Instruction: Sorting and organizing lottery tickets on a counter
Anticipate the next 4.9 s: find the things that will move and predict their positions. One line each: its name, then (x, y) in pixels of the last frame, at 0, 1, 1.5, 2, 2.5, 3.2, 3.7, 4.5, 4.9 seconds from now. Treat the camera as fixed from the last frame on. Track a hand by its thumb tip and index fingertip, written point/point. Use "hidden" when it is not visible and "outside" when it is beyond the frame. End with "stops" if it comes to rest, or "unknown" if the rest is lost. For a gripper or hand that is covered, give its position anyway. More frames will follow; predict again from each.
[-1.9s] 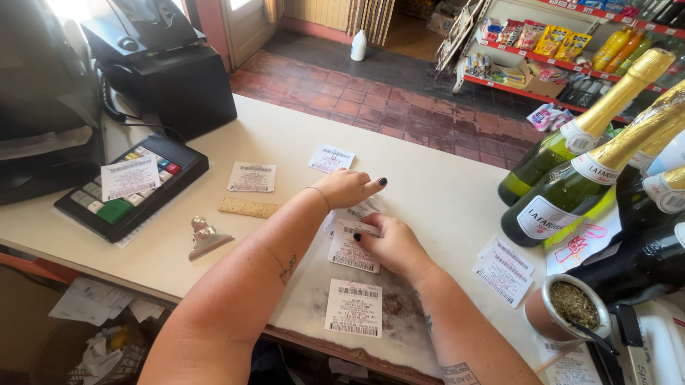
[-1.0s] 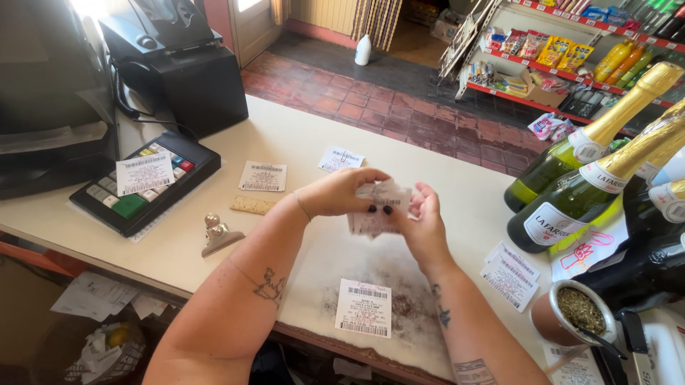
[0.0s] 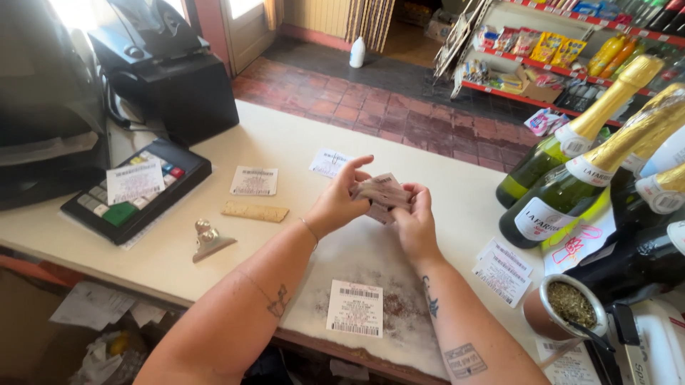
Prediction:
thick stack of lottery tickets: (383, 197) (381, 207) (386, 212) (387, 212) (383, 210) (389, 207) (387, 210) (392, 212) (387, 215)
small bluish-white lottery ticket pile: (330, 164) (330, 164) (330, 164) (330, 164) (330, 164) (330, 164) (330, 164) (335, 168) (333, 177)
left hand: (362, 204)/(371, 161) (367, 212)/(375, 173) (367, 217)/(374, 177) (370, 218)/(379, 179) (370, 214)/(383, 192) (376, 214)/(390, 189) (374, 217)/(390, 188) (336, 171)/(331, 143) (326, 180)/(330, 166)
right hand: (391, 212)/(402, 188) (385, 212)/(392, 192) (412, 204)/(408, 200) (420, 193)/(409, 192) (385, 205)/(386, 193) (381, 214)/(388, 200) (383, 214)/(387, 202) (393, 206)/(396, 200) (390, 210)/(394, 203)

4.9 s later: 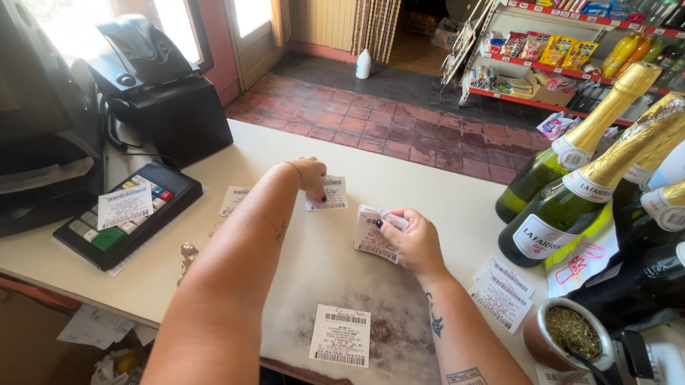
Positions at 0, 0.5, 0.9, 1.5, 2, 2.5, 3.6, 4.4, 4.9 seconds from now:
thick stack of lottery tickets: (378, 233) (382, 232) (357, 243) (358, 244) (353, 239) (358, 239) (352, 242) (357, 243) (366, 228)
small bluish-white lottery ticket pile: (326, 194) (337, 194) (357, 219) (347, 222) (352, 216) hidden hidden hidden hidden
small white lottery ticket pile: (237, 201) (237, 201) (237, 201) (237, 201) (237, 201) (237, 201) (249, 208) hidden hidden
left hand: (320, 196)/(324, 182) (311, 192)/(322, 181) (340, 221)/(357, 211) (336, 209)/(345, 202) (333, 210)/(343, 203) (312, 190)/(321, 184) (255, 218)/(250, 196) (361, 209)/(356, 221) (359, 236)/(351, 212)
right hand: (381, 228)/(385, 221) (377, 231)/(381, 221) (366, 242)/(368, 227) (363, 248)/(363, 234) (363, 245)/(362, 229) (366, 246)/(365, 230) (360, 247)/(359, 232) (360, 240)/(388, 203) (370, 239)/(375, 214)

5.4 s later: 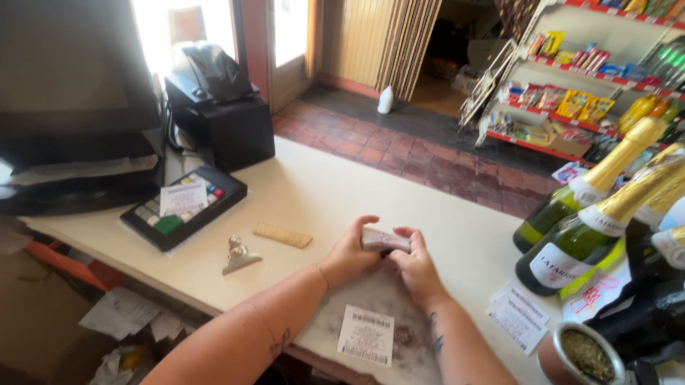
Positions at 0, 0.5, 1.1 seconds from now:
thick stack of lottery tickets: (384, 242) (384, 252) (300, 301)
left hand: (384, 256)/(381, 224) (379, 263)/(384, 239) (286, 314)/(291, 296)
right hand: (393, 257)/(397, 233) (390, 262)/(393, 249) (333, 302)/(332, 281)

